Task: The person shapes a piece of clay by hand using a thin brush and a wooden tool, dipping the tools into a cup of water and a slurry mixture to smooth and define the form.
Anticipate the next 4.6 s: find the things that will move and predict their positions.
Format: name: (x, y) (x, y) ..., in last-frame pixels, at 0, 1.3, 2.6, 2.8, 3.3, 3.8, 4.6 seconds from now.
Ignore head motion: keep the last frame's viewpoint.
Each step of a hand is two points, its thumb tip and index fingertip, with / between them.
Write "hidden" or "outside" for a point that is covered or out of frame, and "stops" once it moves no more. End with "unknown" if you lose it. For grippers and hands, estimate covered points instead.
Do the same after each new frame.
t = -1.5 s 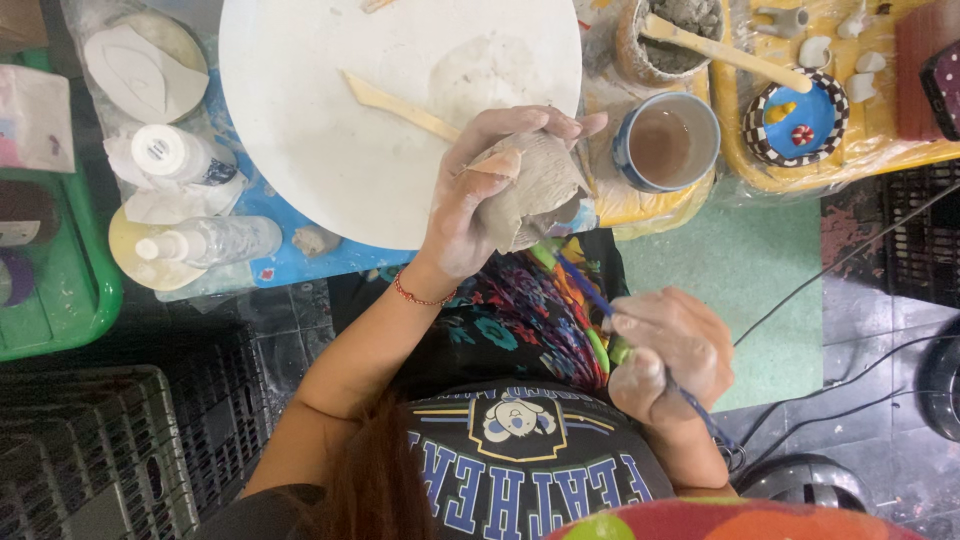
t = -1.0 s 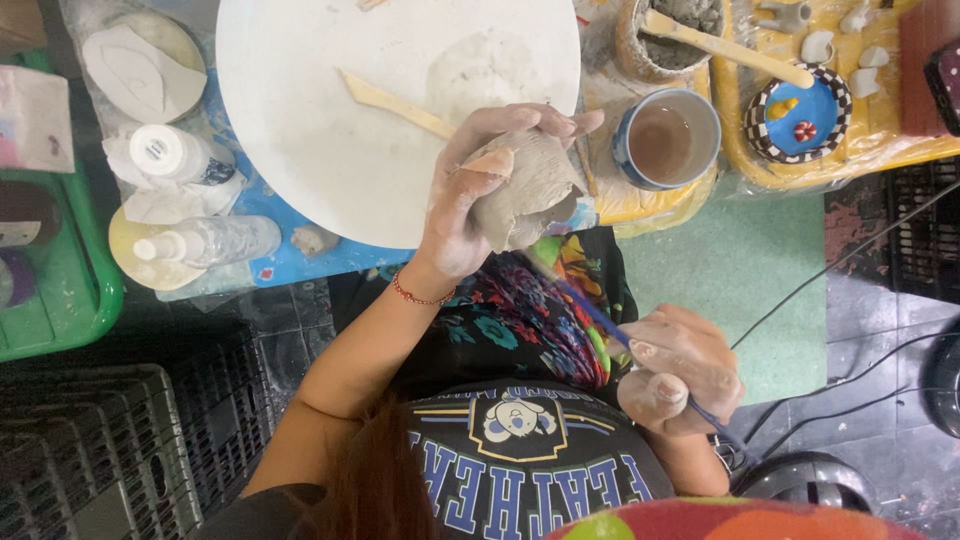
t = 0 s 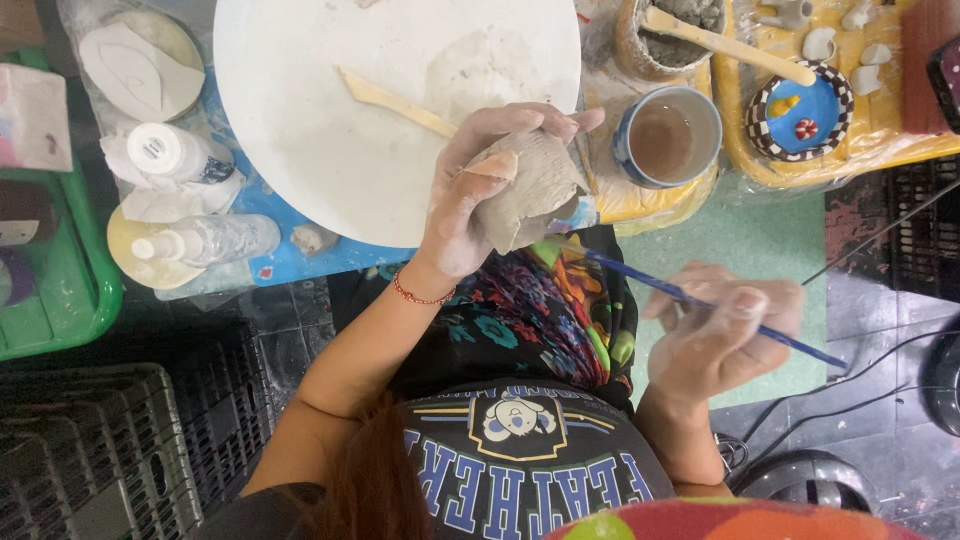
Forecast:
left hand: (497, 172)/(536, 135) (497, 163)/(534, 130) (452, 120)/(503, 93) (453, 118)/(507, 89) (447, 115)/(500, 87) (447, 118)/(496, 89) (485, 136)/(528, 91)
right hand: (757, 305)/(718, 295) (665, 310)/(646, 293) (562, 290)/(586, 266) (569, 284)/(592, 270) (567, 294)/(584, 268) (583, 319)/(591, 286) (567, 301)/(589, 286)

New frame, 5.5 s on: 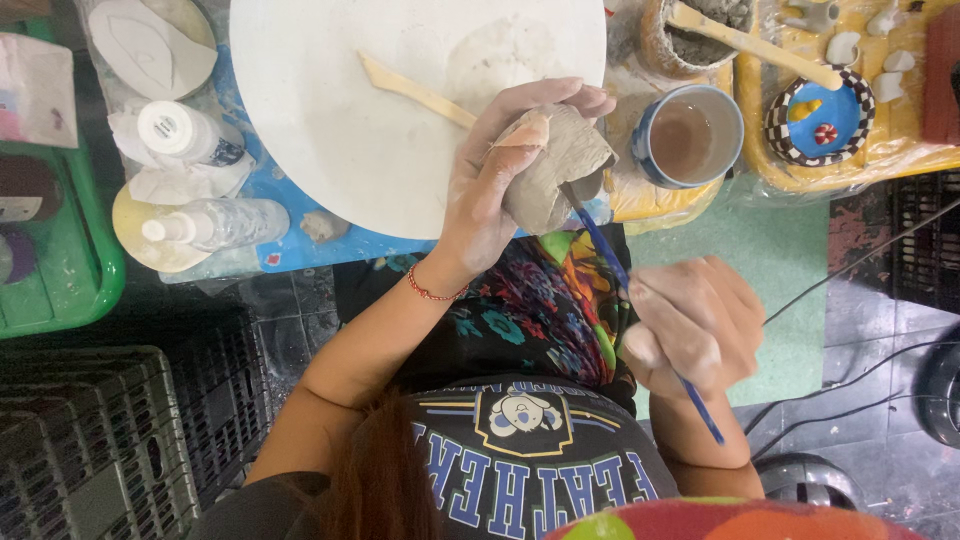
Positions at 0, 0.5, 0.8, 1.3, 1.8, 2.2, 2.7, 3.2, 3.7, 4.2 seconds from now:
left hand: (534, 145)/(570, 98) (538, 144)/(571, 97) (537, 145)/(574, 98) (540, 145)/(573, 98) (534, 137)/(570, 98) (505, 125)/(561, 94) (520, 132)/(559, 72) (518, 133)/(557, 72) (510, 127)/(547, 61) (498, 114)/(547, 62)
right hand: (614, 320)/(646, 287) (623, 325)/(660, 292) (607, 303)/(640, 266) (660, 338)/(686, 298) (709, 373)/(714, 327) (701, 305)/(709, 268) (719, 295)/(702, 276) (692, 292)/(697, 269) (659, 295)/(678, 271) (622, 266)/(651, 257)

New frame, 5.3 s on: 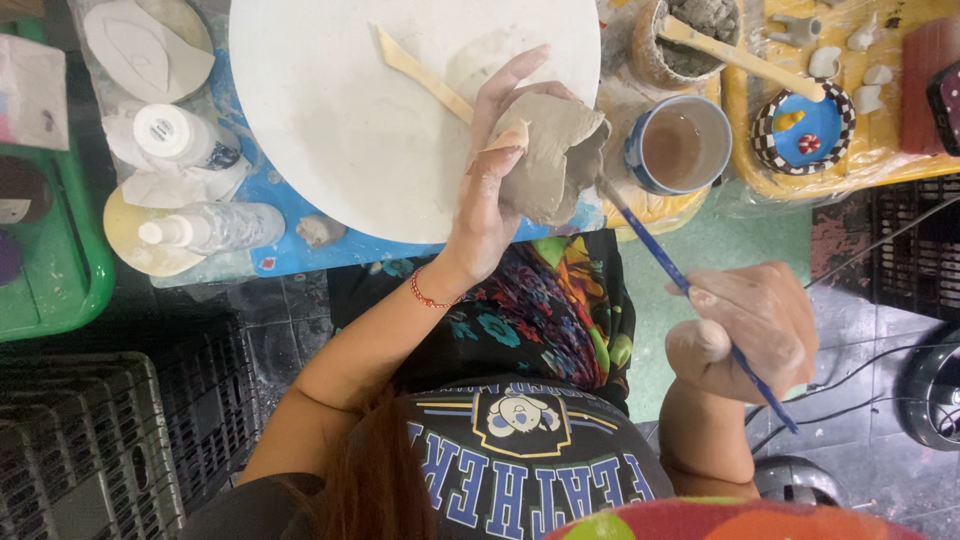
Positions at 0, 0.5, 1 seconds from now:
left hand: (515, 146)/(535, 68) (534, 166)/(530, 65) (533, 164)/(534, 66)
right hand: (694, 309)/(704, 288) (693, 307)/(708, 285) (714, 301)/(715, 275)

